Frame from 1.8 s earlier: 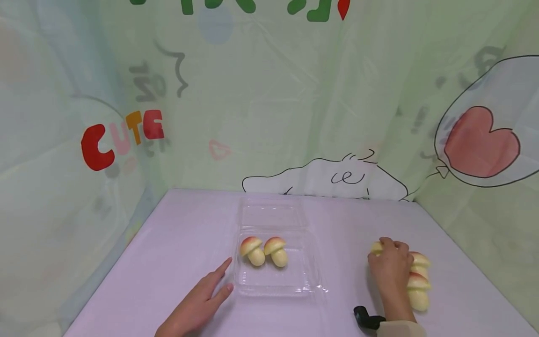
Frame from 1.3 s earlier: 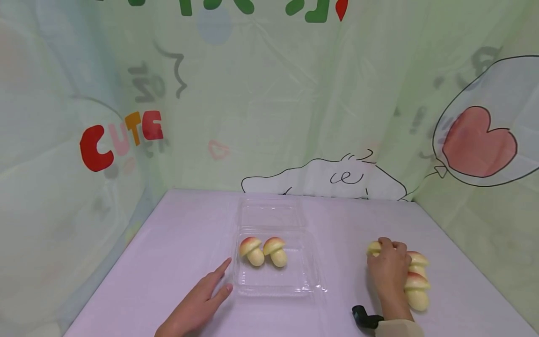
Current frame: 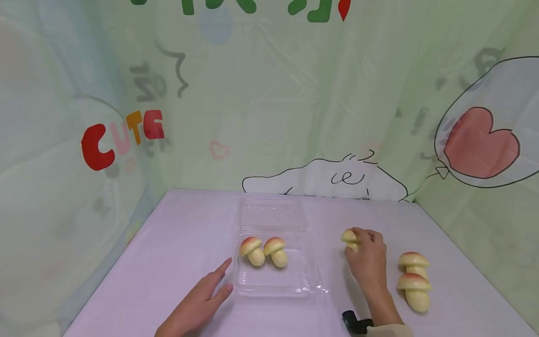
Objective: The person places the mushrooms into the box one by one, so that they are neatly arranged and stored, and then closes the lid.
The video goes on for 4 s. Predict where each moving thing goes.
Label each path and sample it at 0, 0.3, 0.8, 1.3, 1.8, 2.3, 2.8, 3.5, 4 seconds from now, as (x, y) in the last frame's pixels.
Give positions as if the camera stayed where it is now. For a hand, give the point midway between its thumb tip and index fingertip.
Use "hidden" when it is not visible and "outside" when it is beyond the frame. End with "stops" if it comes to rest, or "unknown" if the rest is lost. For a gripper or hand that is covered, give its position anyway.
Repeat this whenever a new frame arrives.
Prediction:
red-capped cream toy mushroom: (353, 241) (347, 239) (338, 237) (326, 236) (316, 236) (303, 240) (298, 245) (299, 249) (299, 251)
right hand: (364, 239) (357, 237) (348, 236) (336, 236) (325, 236) (313, 240) (308, 245) (309, 250) (308, 254)

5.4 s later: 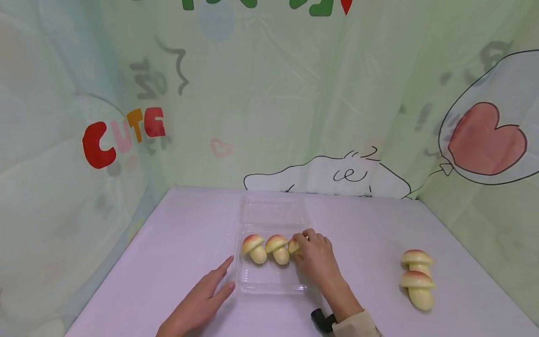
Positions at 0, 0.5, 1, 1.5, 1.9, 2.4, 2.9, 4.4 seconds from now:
right hand: (309, 248) (314, 243) (351, 238) (370, 235) (390, 241) (416, 256) (428, 268) (425, 273)

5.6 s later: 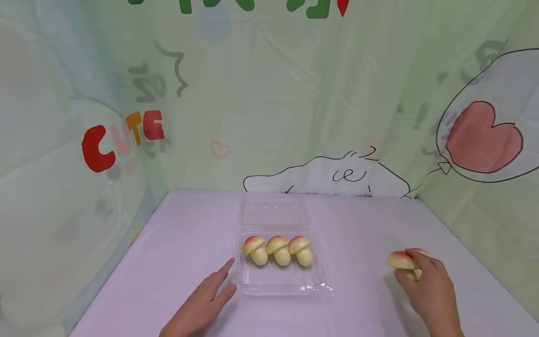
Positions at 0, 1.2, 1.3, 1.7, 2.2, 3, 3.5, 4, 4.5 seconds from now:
red-capped cream toy mushroom: (404, 265) (373, 256) (370, 254) (356, 250) (338, 246) (306, 246) (298, 248) (282, 254) (272, 259)
right hand: (414, 260) (384, 252) (380, 250) (367, 245) (349, 240) (318, 241) (308, 243) (294, 252) (284, 256)

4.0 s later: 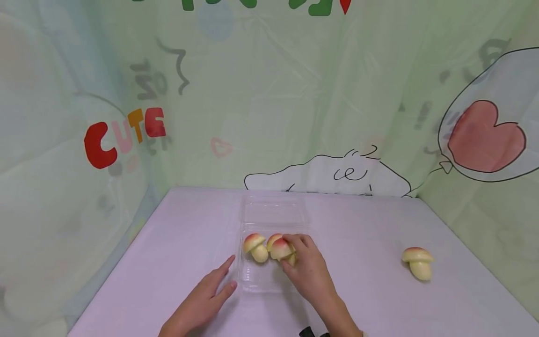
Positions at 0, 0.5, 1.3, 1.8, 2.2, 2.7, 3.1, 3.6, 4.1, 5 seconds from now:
red-capped cream toy mushroom: (283, 252) (272, 257) (256, 270) stops
right hand: (295, 250) (285, 254) (273, 264) (276, 264) (271, 264) (271, 263) (268, 262) (266, 262) (273, 260) (314, 246)

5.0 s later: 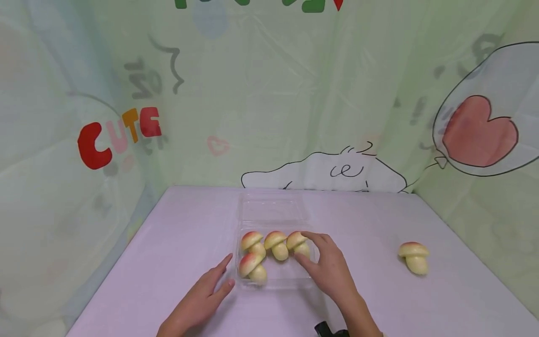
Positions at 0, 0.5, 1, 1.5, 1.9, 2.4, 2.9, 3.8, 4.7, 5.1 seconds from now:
right hand: (311, 243) (331, 241) (354, 238) (376, 239) (399, 242) (422, 247) (426, 250) (430, 252) stops

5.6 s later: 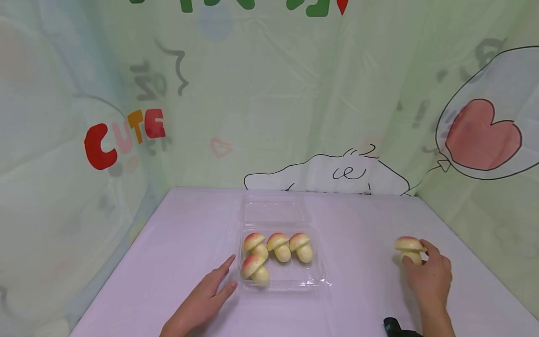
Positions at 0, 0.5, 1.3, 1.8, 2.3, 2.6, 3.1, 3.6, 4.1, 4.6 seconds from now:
red-capped cream toy mushroom: (410, 251) (400, 246) (368, 241) (356, 238) (337, 236) (328, 236) (313, 240) (296, 250) (287, 260) (284, 266)
right hand: (428, 248) (417, 245) (385, 240) (371, 237) (353, 234) (345, 235) (330, 239) (312, 248) (302, 257) (299, 263)

